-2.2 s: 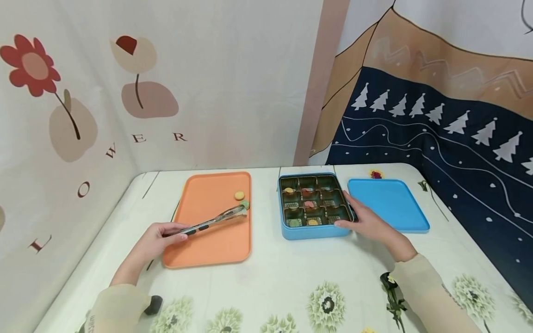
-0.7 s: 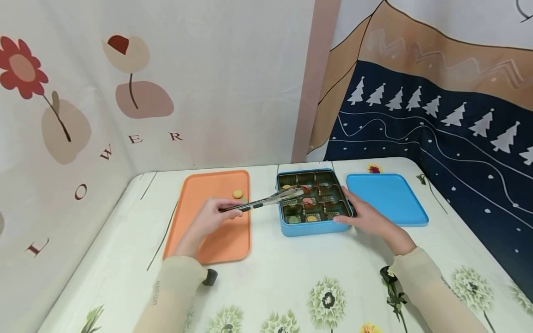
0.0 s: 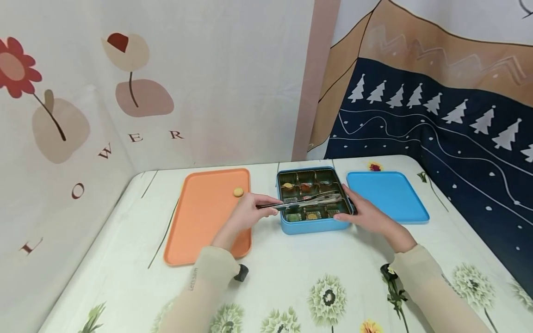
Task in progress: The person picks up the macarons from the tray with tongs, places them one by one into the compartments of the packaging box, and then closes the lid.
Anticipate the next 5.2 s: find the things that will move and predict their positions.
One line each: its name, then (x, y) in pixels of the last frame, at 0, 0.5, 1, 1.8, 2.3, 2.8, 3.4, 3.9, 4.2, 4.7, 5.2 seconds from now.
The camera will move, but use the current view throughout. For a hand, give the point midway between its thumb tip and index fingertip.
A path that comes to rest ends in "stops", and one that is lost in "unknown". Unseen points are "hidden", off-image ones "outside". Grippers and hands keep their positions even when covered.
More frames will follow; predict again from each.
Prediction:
metal tongs: (300, 203) (305, 206) (306, 207) (303, 203) (287, 197) (258, 195) (238, 200) (227, 207) (222, 210) (218, 213) (216, 216)
orange macaron: (335, 197) (338, 204) (334, 214) stops
left hand: (273, 207) (279, 210) (279, 210) (278, 210) (261, 207) (234, 205) (215, 211) (205, 217) (200, 220) (196, 224) (193, 228)

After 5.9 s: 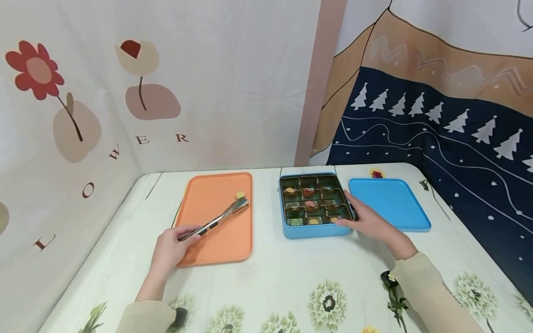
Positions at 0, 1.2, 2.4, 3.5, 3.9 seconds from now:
metal tongs: (215, 222) (225, 208) (286, 197) (304, 200) (304, 200)
green macaron: (245, 204) (255, 190) (318, 183) (334, 192) (334, 193)
left hand: (192, 232) (203, 217) (263, 205) (280, 206) (280, 206)

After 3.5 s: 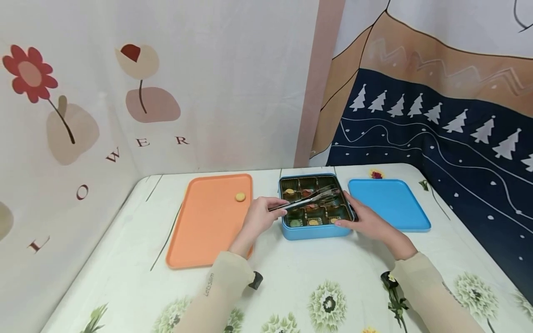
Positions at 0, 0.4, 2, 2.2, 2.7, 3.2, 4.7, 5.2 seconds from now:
metal tongs: (304, 201) (304, 201) (285, 195) (278, 194) (256, 197) (235, 203) (218, 212) (220, 204)
green macaron: (334, 192) (334, 194) (329, 204) stops
yellow macaron: (240, 196) (240, 196) (240, 196) (240, 196) (240, 196) hidden (241, 194) (246, 187)
left hand: (280, 207) (280, 208) (260, 205) (255, 205) (233, 207) (213, 211) (197, 223) (200, 214)

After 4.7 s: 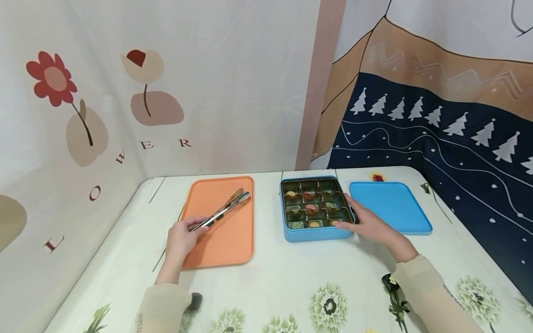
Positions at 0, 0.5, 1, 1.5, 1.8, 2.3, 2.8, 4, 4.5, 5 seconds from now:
metal tongs: (220, 214) (222, 206) (243, 194) (277, 187) (292, 187) (302, 188) (303, 189) (220, 201) (189, 220) (182, 229)
yellow macaron: (243, 196) (248, 188) (269, 176) (303, 172) (319, 175) (327, 179) (327, 195) stops
left hand: (199, 224) (202, 215) (222, 202) (255, 195) (272, 195) (281, 197) (281, 198) (199, 209) (168, 231) (161, 238)

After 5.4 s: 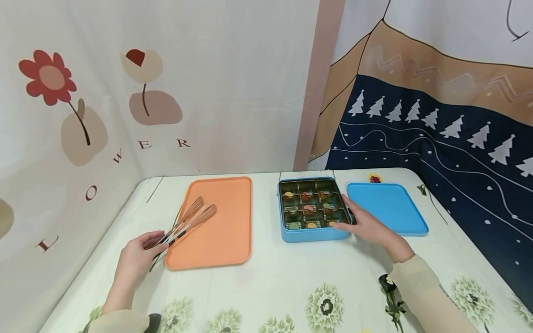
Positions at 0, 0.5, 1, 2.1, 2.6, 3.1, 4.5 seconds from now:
blue box lid: (387, 208) (387, 208) (387, 208) (403, 223) (396, 213) (348, 192) (315, 198)
left hand: (158, 237) (203, 209) (313, 203) (375, 231) (358, 232) (294, 188) (278, 198)

